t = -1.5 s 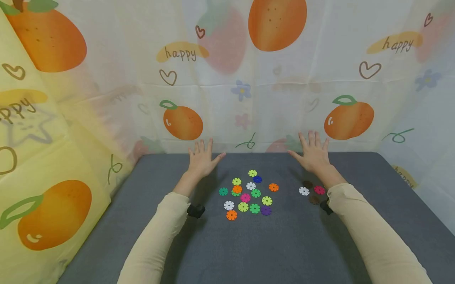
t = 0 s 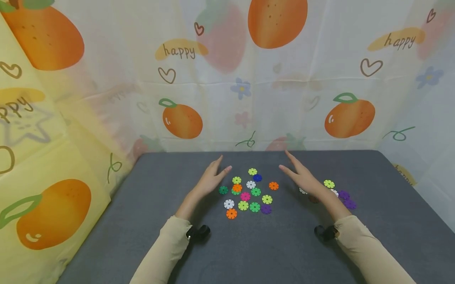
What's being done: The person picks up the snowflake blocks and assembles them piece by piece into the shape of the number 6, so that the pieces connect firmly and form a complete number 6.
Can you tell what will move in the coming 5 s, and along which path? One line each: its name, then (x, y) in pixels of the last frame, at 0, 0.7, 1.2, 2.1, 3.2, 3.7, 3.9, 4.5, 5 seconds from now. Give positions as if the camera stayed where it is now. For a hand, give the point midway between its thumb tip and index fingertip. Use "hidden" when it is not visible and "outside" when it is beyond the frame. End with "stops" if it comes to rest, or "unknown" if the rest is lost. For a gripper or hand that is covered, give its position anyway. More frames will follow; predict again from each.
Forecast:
green snowflake block: (255, 207) (255, 207) (255, 207) (254, 207) (251, 188) (252, 185) (252, 185) (253, 186) (251, 182)
yellow-green snowflake block: (267, 200) (267, 200) (267, 200) (267, 200) (268, 192) (264, 187) (263, 188) (262, 186) (262, 182)
left hand: (223, 160) (234, 176) (248, 195) (251, 207) (244, 185) (246, 185) (247, 186) (249, 187) (246, 181)
right hand: (279, 158) (273, 173) (266, 189) (263, 198) (265, 190) (261, 186) (260, 187) (259, 189) (258, 182)

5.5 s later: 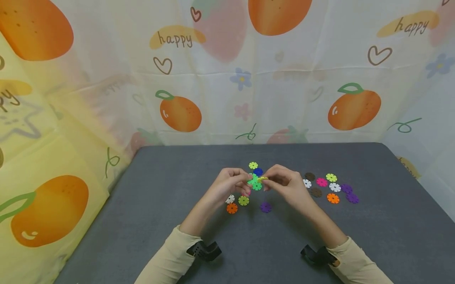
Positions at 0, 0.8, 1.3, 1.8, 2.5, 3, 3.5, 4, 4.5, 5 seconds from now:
right hand: (258, 181) (258, 186) (260, 177) (263, 173) (263, 177) (265, 179) (261, 180) (259, 177) (260, 174) (270, 178)

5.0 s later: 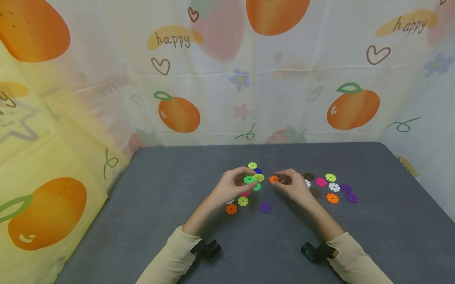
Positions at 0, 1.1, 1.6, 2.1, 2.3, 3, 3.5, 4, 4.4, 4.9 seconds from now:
green snowflake block: (250, 180) (246, 180) (244, 177) (244, 177) (247, 179) (246, 177) (246, 172) (247, 178) (248, 189) (238, 188)
yellow-green snowflake block: (259, 177) (256, 178) (255, 177) (255, 176) (256, 177) (256, 176) (256, 172) (257, 179) (255, 183) (246, 183)
orange snowflake block: (274, 180) (275, 181) (268, 173) (266, 177) (266, 177) (266, 176) (265, 174) (264, 177) (262, 181) (255, 182)
right hand: (269, 179) (270, 179) (265, 175) (264, 177) (263, 178) (263, 178) (261, 175) (260, 177) (258, 181) (257, 183)

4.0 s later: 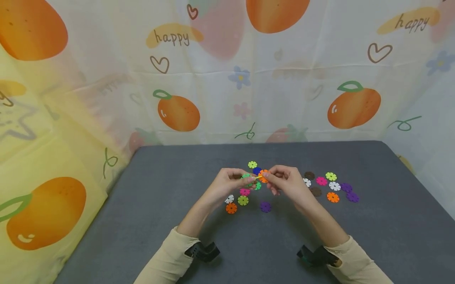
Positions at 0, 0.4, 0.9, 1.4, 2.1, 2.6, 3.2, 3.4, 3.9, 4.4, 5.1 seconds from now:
green snowflake block: (247, 177) (247, 188) (238, 187) (237, 187) (235, 185) (231, 185) (235, 190) (235, 190) (235, 189) (235, 191) (232, 191)
yellow-green snowflake block: (257, 178) (255, 183) (246, 183) (244, 182) (243, 180) (238, 179) (241, 182) (242, 183) (241, 181) (241, 184) (238, 184)
orange snowflake block: (264, 177) (262, 180) (255, 182) (253, 180) (251, 176) (246, 176) (249, 179) (250, 181) (249, 180) (249, 180) (245, 181)
purple snowflake block: (266, 207) (266, 207) (266, 207) (265, 206) (266, 202) (260, 179) (259, 179) (258, 180) (257, 179) (258, 180) (252, 177)
left hand: (251, 179) (252, 176) (246, 177) (244, 175) stops
right hand: (260, 177) (258, 181) (257, 182) (260, 201) (261, 201) (257, 180) (255, 182) (254, 184) (252, 181) (253, 181) (256, 184)

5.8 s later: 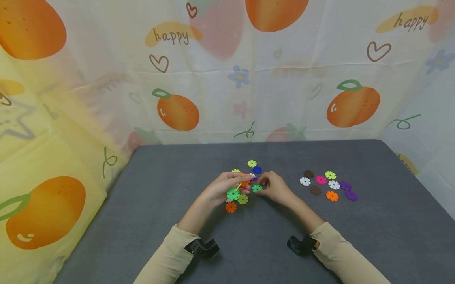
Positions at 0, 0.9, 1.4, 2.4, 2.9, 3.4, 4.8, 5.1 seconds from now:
yellow-green snowflake block: (238, 187) (234, 180) (235, 182) (237, 187) (237, 186) (235, 185) (231, 190) (229, 190)
orange snowflake block: (245, 184) (241, 176) (243, 178) (245, 183) (244, 180) (242, 177) (234, 184) (233, 184)
purple snowflake block: (254, 180) (250, 172) (252, 174) (254, 180) (254, 179) (252, 176) (240, 178) (240, 179)
green snowflake block: (257, 188) (265, 171) (263, 174) (264, 179) (263, 179) (259, 178) (246, 175) (246, 176)
right hand: (253, 189) (262, 169) (259, 171) (258, 173) (258, 173) (255, 171) (241, 199) (240, 200)

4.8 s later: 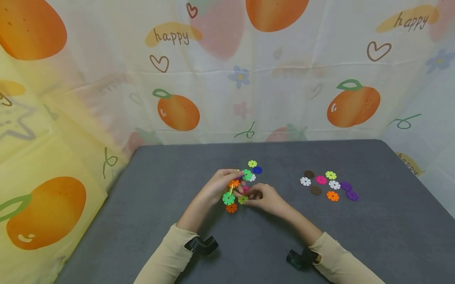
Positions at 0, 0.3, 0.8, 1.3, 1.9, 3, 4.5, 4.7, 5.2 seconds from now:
green snowflake block: (228, 199) (227, 200) (227, 202) (225, 201) (226, 201) (236, 208) (233, 204) (235, 203) (240, 203)
yellow-green snowflake block: (242, 200) (242, 200) (244, 203) (254, 183) (256, 178) (257, 177) (251, 174) stops
right hand: (241, 199) (240, 200) (242, 202) (250, 183) (253, 180) (254, 180) (250, 183) (245, 189) (237, 199)

